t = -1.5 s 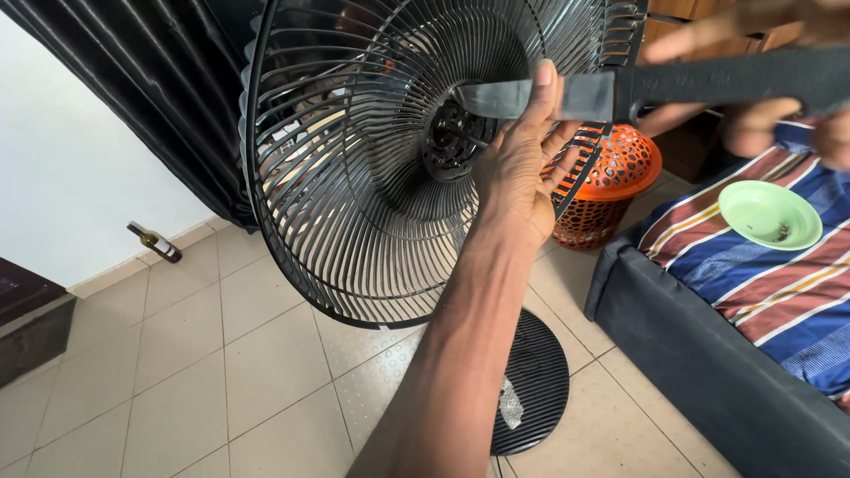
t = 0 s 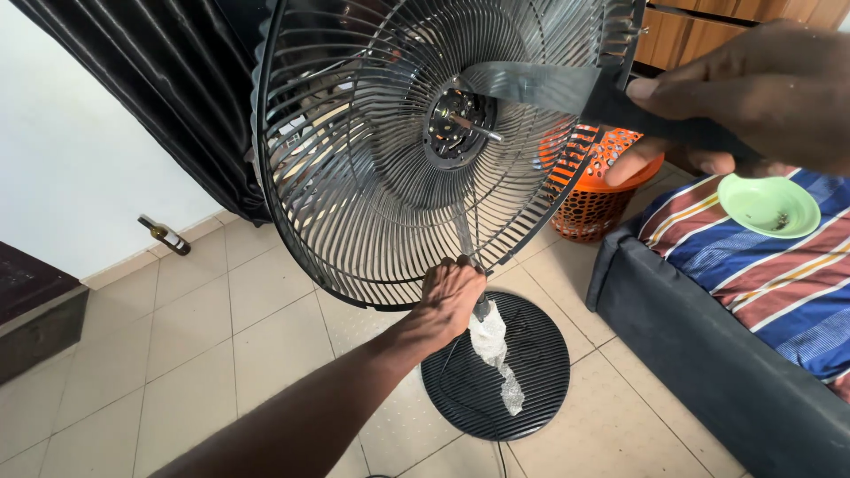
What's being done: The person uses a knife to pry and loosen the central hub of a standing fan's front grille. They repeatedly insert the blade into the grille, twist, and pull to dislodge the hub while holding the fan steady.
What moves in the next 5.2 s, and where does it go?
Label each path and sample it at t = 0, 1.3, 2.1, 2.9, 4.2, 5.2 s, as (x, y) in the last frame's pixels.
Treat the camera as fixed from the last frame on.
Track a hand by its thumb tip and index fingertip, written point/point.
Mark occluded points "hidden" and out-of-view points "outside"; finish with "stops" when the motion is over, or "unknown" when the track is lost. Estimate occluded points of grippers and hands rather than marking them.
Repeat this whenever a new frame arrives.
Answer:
black-handled kitchen knife: (604, 98) (604, 139) (547, 55) (516, 57) hidden hidden
black standing fan: (456, 126) (453, 128) (452, 126) (445, 118) (398, 41) (383, 77)
left hand: (458, 298)/(459, 296) (420, 327)/(413, 308) (409, 330)/(410, 309) outside (285, 4)/outside outside
right hand: (625, 98)/(634, 163) (648, 132)/(619, 169) (497, 83)/(489, 81) (460, 77)/(461, 73) (537, 162)/(540, 164) (521, 151)/(525, 158)

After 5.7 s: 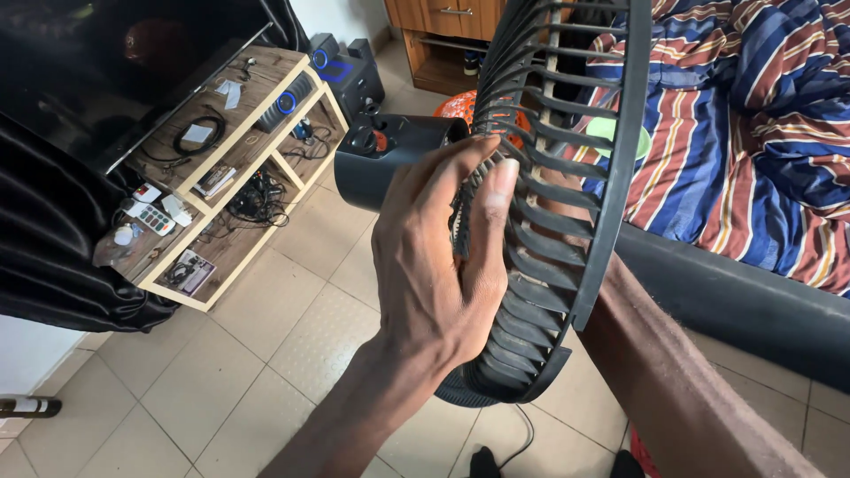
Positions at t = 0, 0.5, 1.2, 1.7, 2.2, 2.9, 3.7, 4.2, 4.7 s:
black-handled kitchen knife: hidden hidden (610, 99) hidden hidden hidden (555, 167) (564, 147) (573, 107)
black standing fan: (511, 199) (497, 186) (492, 178) (494, 164) (471, 171) (469, 169) (460, 165) (460, 175) (474, 154)
left hand: (498, 173)/(487, 158) (464, 154)/(446, 112) (446, 133)/(441, 96) (473, 123)/(477, 134) (439, 148)/(415, 119) (433, 145)/(406, 122) (436, 138)/(437, 132) (486, 97)/(370, 65) (436, 83)/(404, 47)
right hand: (531, 173)/(538, 179) (528, 159)/(537, 165) (524, 147)/(533, 155) (531, 154)/(540, 164) (526, 147)/(536, 159) (520, 134)/(531, 149) (500, 137)/(510, 157) (487, 143)/(496, 164) (467, 129)/(504, 141)

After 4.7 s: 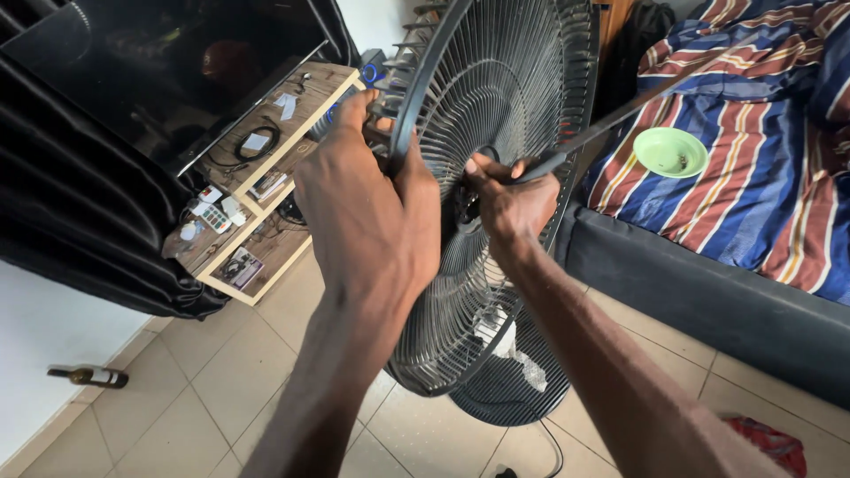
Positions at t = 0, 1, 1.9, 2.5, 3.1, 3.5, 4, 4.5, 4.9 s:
black-handled kitchen knife: (584, 137) (557, 120) (565, 115) (551, 115) (555, 116) (547, 123) (541, 125) (532, 124) (532, 126)
black standing fan: (467, 193) (491, 188) stops
left hand: (407, 134)/(377, 97) (412, 75)/(411, 72) (408, 85)/(403, 72) (410, 79)/(380, 16) (412, 87)/(383, 28) (410, 81)/(394, 23) (398, 83)/(391, 14) (385, 96)/(382, 28) (392, 95)/(384, 25)
right hand: (471, 159)/(510, 172) (490, 154)/(521, 154) (491, 153)/(516, 149) (484, 152)/(510, 148) (483, 155)/(511, 142) (483, 155)/(508, 146) (488, 154)/(505, 146) (485, 151)/(501, 148) (487, 155)/(500, 141)

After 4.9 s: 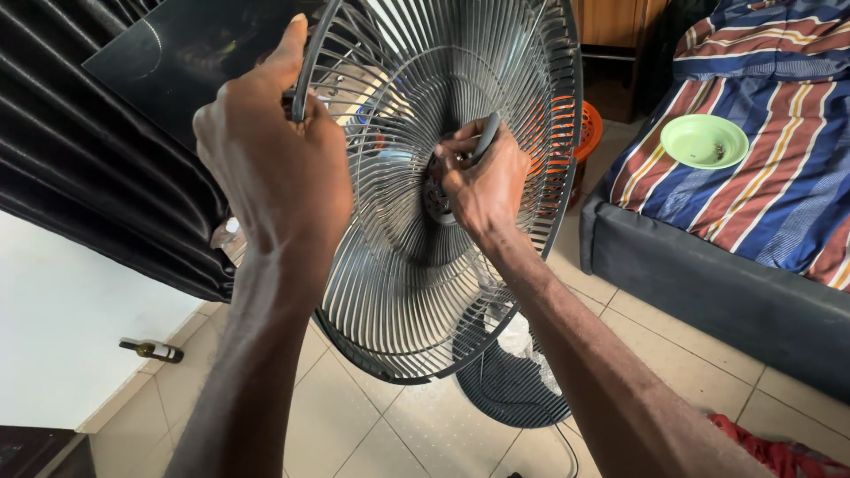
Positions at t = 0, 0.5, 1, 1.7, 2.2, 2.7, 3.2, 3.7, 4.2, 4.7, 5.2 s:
black-handled kitchen knife: (495, 119) (588, 167) (586, 215) (571, 206) (573, 207) (571, 206) (561, 191) (570, 160) (570, 167) (611, 199) (604, 189)
black standing fan: (440, 186) (457, 177) (456, 176) (464, 181) (463, 181) (461, 182) (456, 180) (452, 183) (458, 185) (461, 183) (485, 193)
left hand: (313, 96)/(291, 28) (304, 109)/(292, 38) (319, 122)/(311, 34) (320, 124)/(316, 33) (318, 128)/(314, 37) (325, 126)/(317, 38) (323, 124)/(313, 35) (320, 124)/(307, 39) (310, 130)/(308, 47) (317, 122)/(310, 36) (329, 106)/(338, 30)
right hand: (450, 151)/(463, 136) (548, 207)/(584, 208) (612, 257)/(628, 267) (597, 248)/(604, 235) (594, 247)/(606, 231) (592, 243)/(601, 234) (588, 205)/(620, 245) (620, 154)/(635, 139) (635, 187)/(627, 163) (649, 242)/(655, 276) (609, 233)/(610, 251)

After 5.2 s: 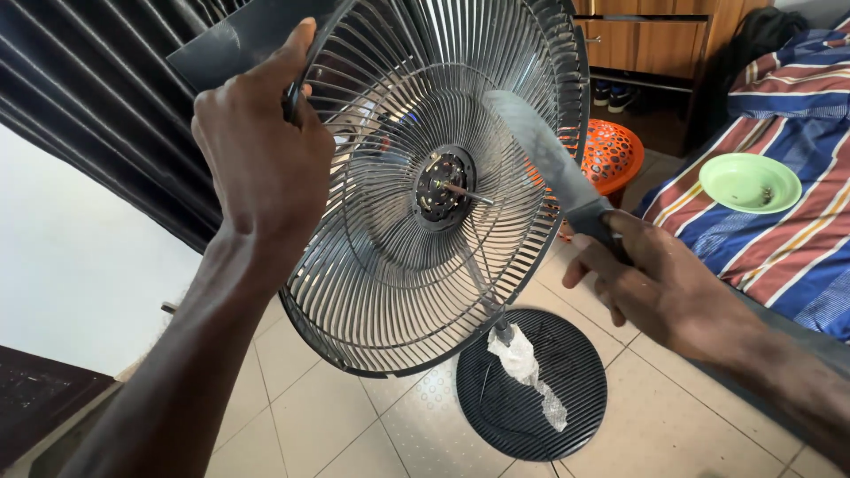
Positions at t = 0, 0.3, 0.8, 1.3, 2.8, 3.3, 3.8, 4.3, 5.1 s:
black-handled kitchen knife: (574, 197) (552, 223) (537, 221) (537, 223) (520, 220) (527, 198) (539, 181) (535, 203) (531, 190)
black standing fan: (444, 187) (439, 189) (441, 196) (438, 200) (427, 197) (423, 202) stops
left hand: (294, 89)/(299, 17) (288, 91)/(292, 16) (295, 88)/(292, 16) (291, 105)/(294, 25) (291, 110)/(284, 26) stops
right hand: (572, 241)/(579, 262) (563, 268)/(581, 284) (544, 261)/(564, 265) (545, 268)/(565, 261) (532, 274)/(559, 259) (566, 246)/(591, 227) (552, 192)/(559, 192) (563, 201)/(548, 223) (578, 219)/(584, 192)

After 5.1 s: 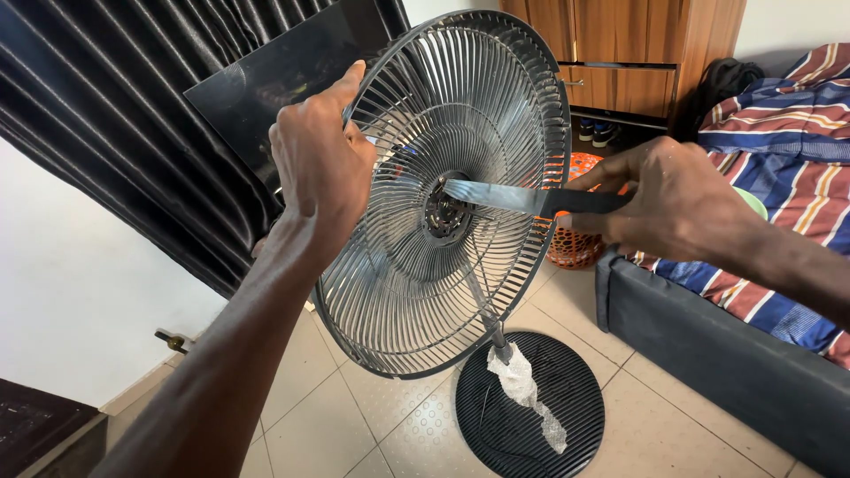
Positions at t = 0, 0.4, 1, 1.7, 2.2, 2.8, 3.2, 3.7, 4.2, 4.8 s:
black-handled kitchen knife: (542, 202) (543, 197) (524, 210) (523, 208) (523, 211) (523, 214) (521, 218) (536, 194) (519, 220) (524, 229)
black standing fan: (448, 207) (445, 206) (444, 203) (445, 203) (443, 203) (444, 204) (439, 205) (427, 198) (418, 197) (429, 199)
left hand: (345, 127)/(349, 64) (337, 136)/(343, 71) (335, 147)/(333, 87) (330, 158)/(326, 98) (330, 155)/(328, 94) (338, 158)/(328, 101) (353, 161)/(335, 107) (358, 160)/(325, 107) (366, 182)/(312, 134) (364, 192)/(337, 155)
right hand: (583, 225)/(587, 204) (553, 219)/(590, 201) (538, 218)/(551, 233) (545, 232)/(546, 214) (531, 223)/(547, 251) (548, 208)/(531, 235) (523, 247)/(554, 245) (540, 179)/(540, 203) (524, 232)/(546, 242) (528, 217)/(526, 243)

